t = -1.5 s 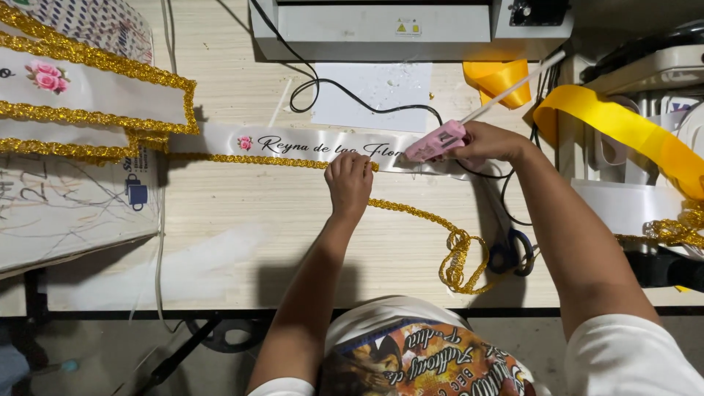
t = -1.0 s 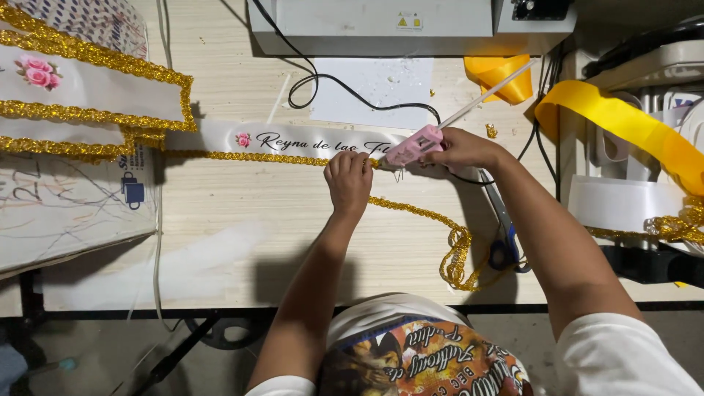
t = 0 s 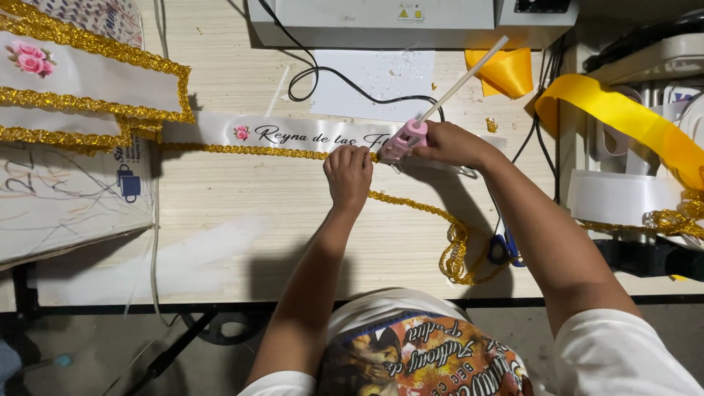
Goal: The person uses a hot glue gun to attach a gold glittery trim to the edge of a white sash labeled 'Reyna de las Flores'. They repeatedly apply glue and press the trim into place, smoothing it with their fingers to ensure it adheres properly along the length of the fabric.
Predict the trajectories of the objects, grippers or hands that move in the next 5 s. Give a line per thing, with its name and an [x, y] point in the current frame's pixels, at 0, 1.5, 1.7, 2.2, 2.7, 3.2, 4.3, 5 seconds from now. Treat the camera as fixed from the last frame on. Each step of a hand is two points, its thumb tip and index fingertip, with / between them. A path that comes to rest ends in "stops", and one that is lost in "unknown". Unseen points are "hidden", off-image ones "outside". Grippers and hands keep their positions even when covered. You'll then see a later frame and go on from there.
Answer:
pink hot glue gun: [405, 140] [431, 141] [436, 142] [445, 144] [463, 73] [428, 66] stops
left hand: [368, 156]/[365, 151] [368, 157]/[365, 151] [368, 158]/[365, 151] [367, 157]/[364, 150] [369, 160]/[366, 152] [367, 159]/[364, 147] [328, 146]/[330, 139] [370, 160]/[352, 146]
right hand: [416, 152]/[417, 143] [441, 153]/[444, 144] [447, 154]/[451, 144] [454, 161]/[452, 144] [458, 94]/[461, 78] [430, 85]/[435, 71] [401, 190]/[400, 181] [429, 173]/[435, 171]

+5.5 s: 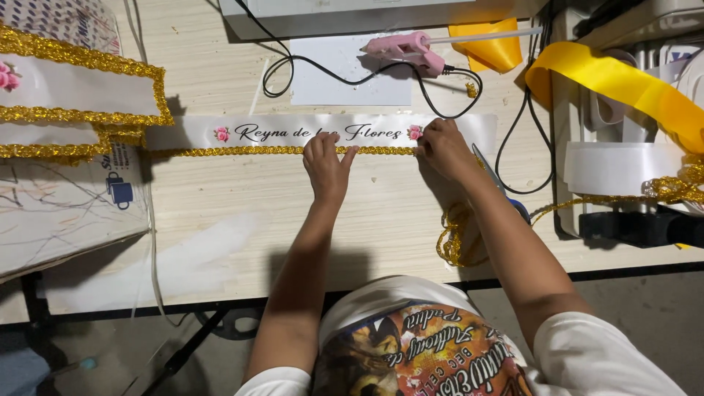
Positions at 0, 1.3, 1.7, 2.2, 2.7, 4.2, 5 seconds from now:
left hand: [358, 150]/[337, 138] [358, 150]/[339, 138] [357, 151]/[338, 138] [366, 149]/[337, 137] [366, 150]/[338, 137] [309, 137]/[314, 138] [382, 172]/[379, 150]
right hand: [416, 150]/[422, 143] [424, 159]/[415, 149] [421, 162]/[414, 150] [426, 159]/[423, 147] [377, 174]/[375, 155] [401, 170]/[397, 154] [390, 174]/[391, 149]

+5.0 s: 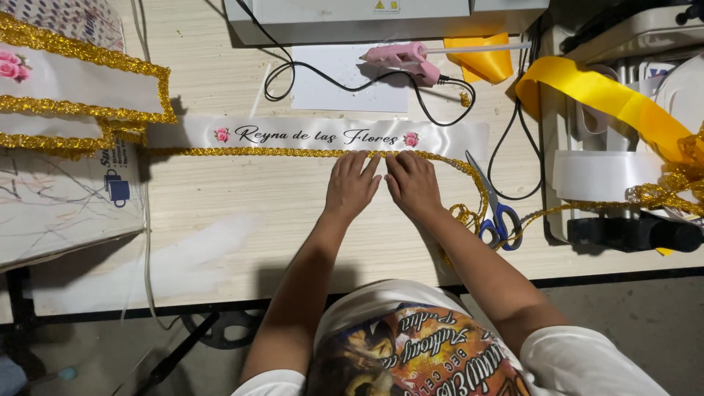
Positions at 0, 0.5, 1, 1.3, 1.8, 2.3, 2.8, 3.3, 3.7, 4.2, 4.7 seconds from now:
left hand: [380, 175]/[377, 153] [380, 176]/[378, 155] [380, 176]/[377, 156] [380, 176]/[377, 155] [379, 177]/[376, 155] [378, 176]/[375, 155] [378, 176]/[375, 155] [379, 174]/[376, 154] [353, 153]/[357, 148] [279, 150]/[282, 155] [340, 152]/[337, 151]
right hand: [387, 177]/[390, 153] [389, 176]/[392, 153] [401, 173]/[404, 154] [402, 173]/[405, 152] [403, 172]/[408, 151] [400, 181]/[398, 157] [406, 173]/[406, 152] [413, 167]/[416, 152] [392, 176]/[390, 162] [408, 159]/[409, 147] [397, 170]/[397, 160]

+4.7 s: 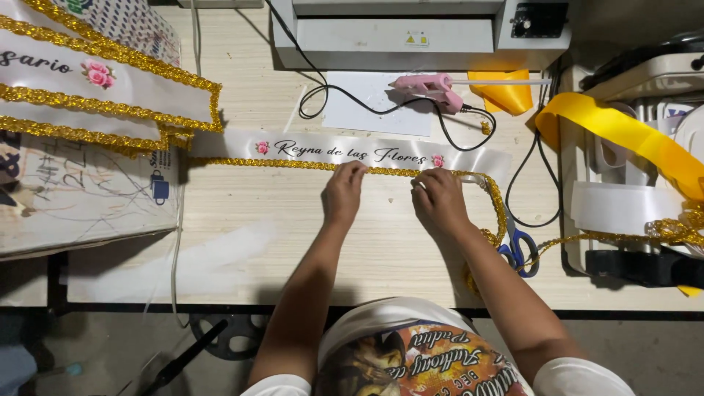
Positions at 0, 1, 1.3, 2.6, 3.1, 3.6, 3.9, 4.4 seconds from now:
white 'Reyna de las Flores' sash: [348, 152] [359, 146] [366, 147] [320, 155] [350, 151] [343, 150] [336, 168] [337, 175]
gold glittery trim: [381, 171] [390, 165] [400, 161] [348, 172] [364, 167] [364, 167] [368, 180] [369, 185]
gold-edged 'Reyna Del Santisimo Rosario' sash: [97, 78] [97, 78] [97, 78] [97, 78] [97, 78] [90, 96] [46, 99] [23, 64]
left hand: [364, 169]/[361, 167] [260, 161]/[239, 155] [243, 153]/[215, 156] [223, 175]/[208, 169] [327, 175]/[321, 160] [286, 158]/[285, 150] [271, 153]/[266, 143] [209, 136]/[191, 132]
right hand: [417, 189]/[418, 179] [439, 177]/[450, 166] [432, 189]/[440, 169] [437, 190]/[447, 173] [433, 188]/[442, 173] [423, 185]/[431, 170] [440, 179]/[445, 175] [411, 138]/[414, 133]

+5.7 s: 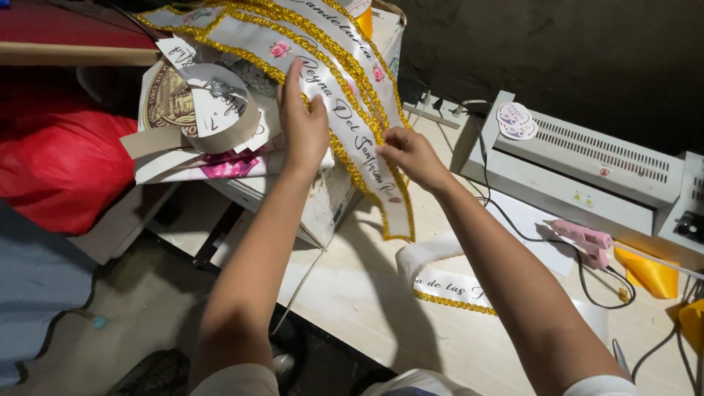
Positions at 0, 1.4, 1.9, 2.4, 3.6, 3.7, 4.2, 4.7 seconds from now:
white 'Reyna de las Flores' sash: [453, 287] [460, 288] [446, 307] [427, 266] [427, 270] [427, 270] [428, 272] [433, 272]
gold glittery trim: [468, 306] [473, 310] [455, 322] [437, 287] [430, 291] stops
gold-edged 'Reyna Del Santisimo Rosario' sash: [328, 99] [332, 151] stops
right hand: [380, 150]/[379, 141] [488, 229]/[488, 215] [557, 352]/[563, 339] [548, 346]/[553, 342] [543, 341]/[551, 346] [544, 342]/[553, 346] [542, 342]/[554, 347] [555, 346]/[559, 347]

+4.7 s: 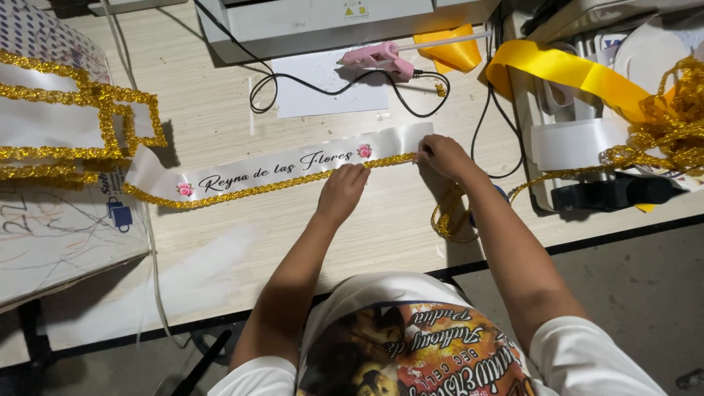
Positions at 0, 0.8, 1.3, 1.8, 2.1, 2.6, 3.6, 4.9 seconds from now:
pink hot glue gun: [378, 59] [378, 59] [378, 59] [378, 59] [369, 60] [338, 55] [413, 111] [372, 149]
left hand: [362, 181]/[366, 169] [356, 168]/[356, 163] [360, 173]/[356, 168] [348, 184]/[359, 178] [358, 185]/[356, 178] [363, 186]/[355, 175] [357, 175]/[353, 171] [352, 177]/[350, 171]
right hand: [418, 157]/[423, 155] [386, 190]/[378, 186] [345, 226]/[334, 218] [427, 98]/[434, 107] [392, 82]/[404, 58] [360, 71]/[358, 56] [438, 123]/[425, 112] [385, 155]/[385, 145]

